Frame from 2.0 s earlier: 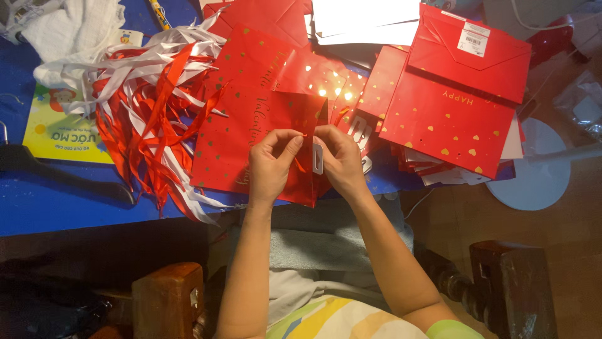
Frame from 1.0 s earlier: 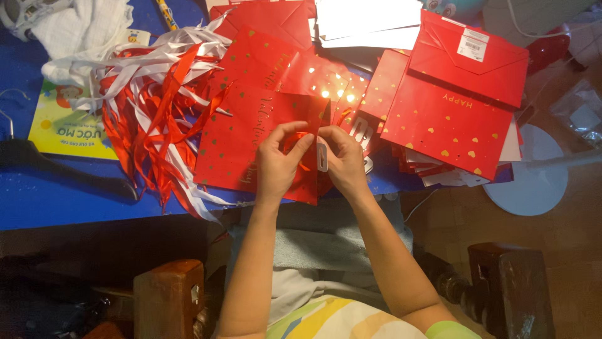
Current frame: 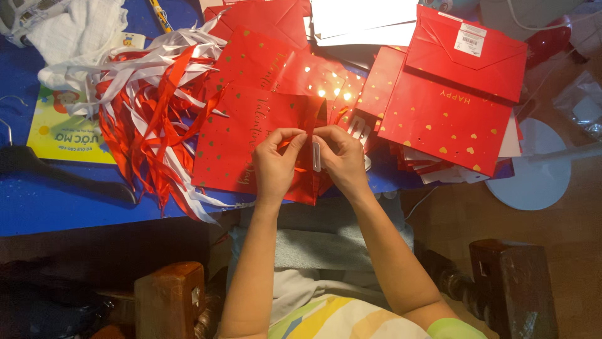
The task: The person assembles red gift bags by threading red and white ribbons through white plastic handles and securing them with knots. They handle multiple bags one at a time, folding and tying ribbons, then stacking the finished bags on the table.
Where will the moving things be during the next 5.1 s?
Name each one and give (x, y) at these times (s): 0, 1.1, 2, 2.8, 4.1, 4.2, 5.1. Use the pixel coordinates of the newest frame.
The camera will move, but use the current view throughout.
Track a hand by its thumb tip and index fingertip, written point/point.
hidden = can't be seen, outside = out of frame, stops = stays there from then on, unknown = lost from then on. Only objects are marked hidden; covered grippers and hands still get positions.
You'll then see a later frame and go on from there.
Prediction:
red ribbon handle: (295, 153) (294, 150) (287, 144) (294, 152) (270, 152) (269, 153) (260, 141)
left hand: (303, 134)/(302, 133) (294, 133)/(294, 134) (296, 135)/(294, 131) (299, 135)/(296, 135) (278, 155)/(276, 140) (267, 164)/(265, 140) (301, 163)/(294, 150)
right hand: (314, 139)/(312, 138) (315, 138)/(312, 132) (315, 137)/(314, 132) (316, 132)/(318, 128) (314, 168)/(311, 155) (308, 168)/(308, 154) (316, 165)/(311, 155)

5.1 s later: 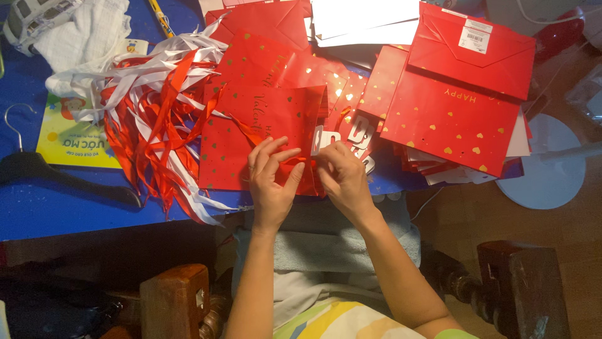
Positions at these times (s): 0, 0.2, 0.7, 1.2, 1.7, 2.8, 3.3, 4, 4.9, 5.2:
red ribbon handle: (263, 143) (263, 144) (302, 163) (302, 164) (322, 158) (307, 159) (300, 158) (297, 159) (297, 158) (291, 157)
left hand: (305, 164)/(297, 152) (305, 164)/(301, 155) (322, 179)/(300, 134) (315, 163)/(306, 145) (305, 155)/(300, 154) (301, 160)/(298, 151) (291, 154)/(291, 154) (295, 154)/(292, 156) (294, 153)/(293, 154) (282, 151)/(280, 154)
right hand: (320, 166)/(315, 156) (316, 165)/(321, 162) (332, 128)/(327, 122) (341, 126)/(334, 106) (328, 142)/(332, 123) (312, 159)/(312, 151) (308, 158)/(308, 151) (306, 159)/(307, 157) stops

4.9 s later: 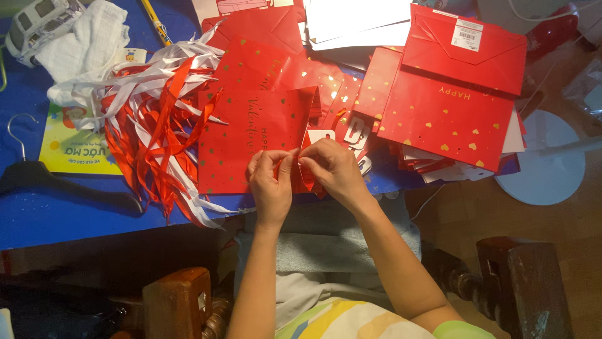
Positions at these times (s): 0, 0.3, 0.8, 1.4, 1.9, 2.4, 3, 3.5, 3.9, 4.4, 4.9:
red ribbon handle: (295, 160) (289, 159) (291, 160) (289, 159) (283, 156) (285, 156) (277, 156) (278, 160) (267, 163) (270, 163) (277, 168)
left hand: (293, 155)/(292, 157) (281, 153)/(279, 157) (295, 156)/(292, 156) (284, 153)/(282, 155) (289, 155)/(289, 154) (299, 156)/(294, 152) (287, 152)/(289, 155) (293, 155)/(293, 153) (286, 154)/(284, 153) (286, 154)/(284, 157) (294, 156)/(293, 156)

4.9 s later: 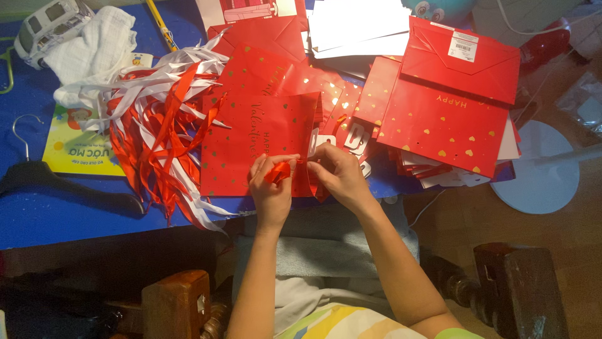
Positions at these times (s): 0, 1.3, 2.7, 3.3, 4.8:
red Valentine gift bag: (259, 145) (267, 147) (266, 145) (282, 135) (269, 163)
red ribbon handle: (277, 172) (252, 176) (207, 138) stops
left hand: (294, 161)/(293, 160) (281, 165)/(276, 158) (309, 176)/(311, 164) (252, 161)/(250, 148) (313, 152)/(312, 150)
right hand: (310, 163)/(310, 159) (298, 165)/(288, 150) (336, 156)/(338, 129) (354, 170)/(350, 149) (340, 163)/(327, 144)

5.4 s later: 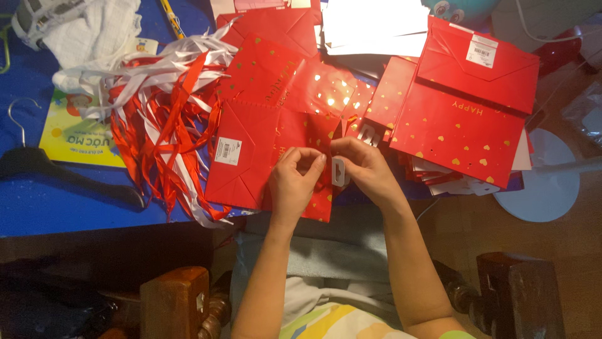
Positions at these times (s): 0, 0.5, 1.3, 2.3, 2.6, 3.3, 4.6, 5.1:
red ribbon handle: hidden hidden hidden hidden hidden (313, 177) (307, 169) (304, 160)
left hand: (323, 155)/(318, 157) (316, 158)/(314, 162) (315, 160)/(314, 163) (324, 153)/(319, 150) (319, 152)/(317, 155) (308, 156)/(307, 161) (302, 158)/(304, 161) (314, 156)/(313, 147)
right hand: (336, 157)/(330, 149) (324, 157)/(324, 158) (330, 154)/(330, 154) (335, 151)/(331, 149) (335, 150)/(330, 151) (334, 152)/(330, 153) (330, 163)/(325, 154) (330, 158)/(325, 152)

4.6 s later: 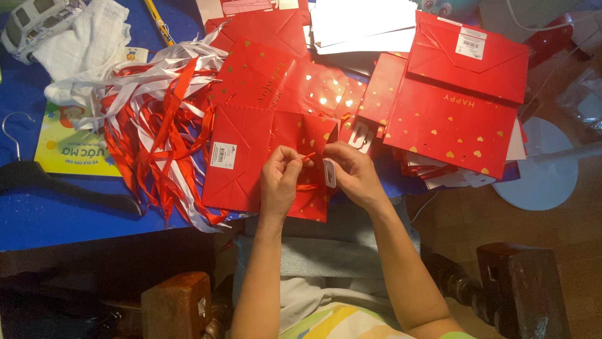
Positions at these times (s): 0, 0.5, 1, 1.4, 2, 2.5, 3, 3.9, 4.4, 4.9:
red ribbon handle: (304, 169) (300, 160) (301, 165) (298, 166) (287, 149) (318, 147) (347, 138) (343, 150) (303, 177) (293, 179)
left hand: (298, 159)/(301, 162) (310, 156)/(309, 147) (308, 155)/(309, 155) (306, 157)/(306, 157) (280, 153)/(281, 139) (302, 161)/(293, 139) (321, 188)/(324, 171) (315, 184)/(310, 180) (298, 172)/(294, 172) (312, 185)/(301, 165)
right hand: (327, 162)/(321, 153) (326, 157)/(321, 152) (328, 155)/(325, 151) (326, 154)/(324, 151) (315, 188)/(315, 175) (350, 129)/(347, 125) (351, 153)/(352, 118) (364, 139)/(338, 138) (321, 191)/(310, 167) (320, 182)/(313, 173)

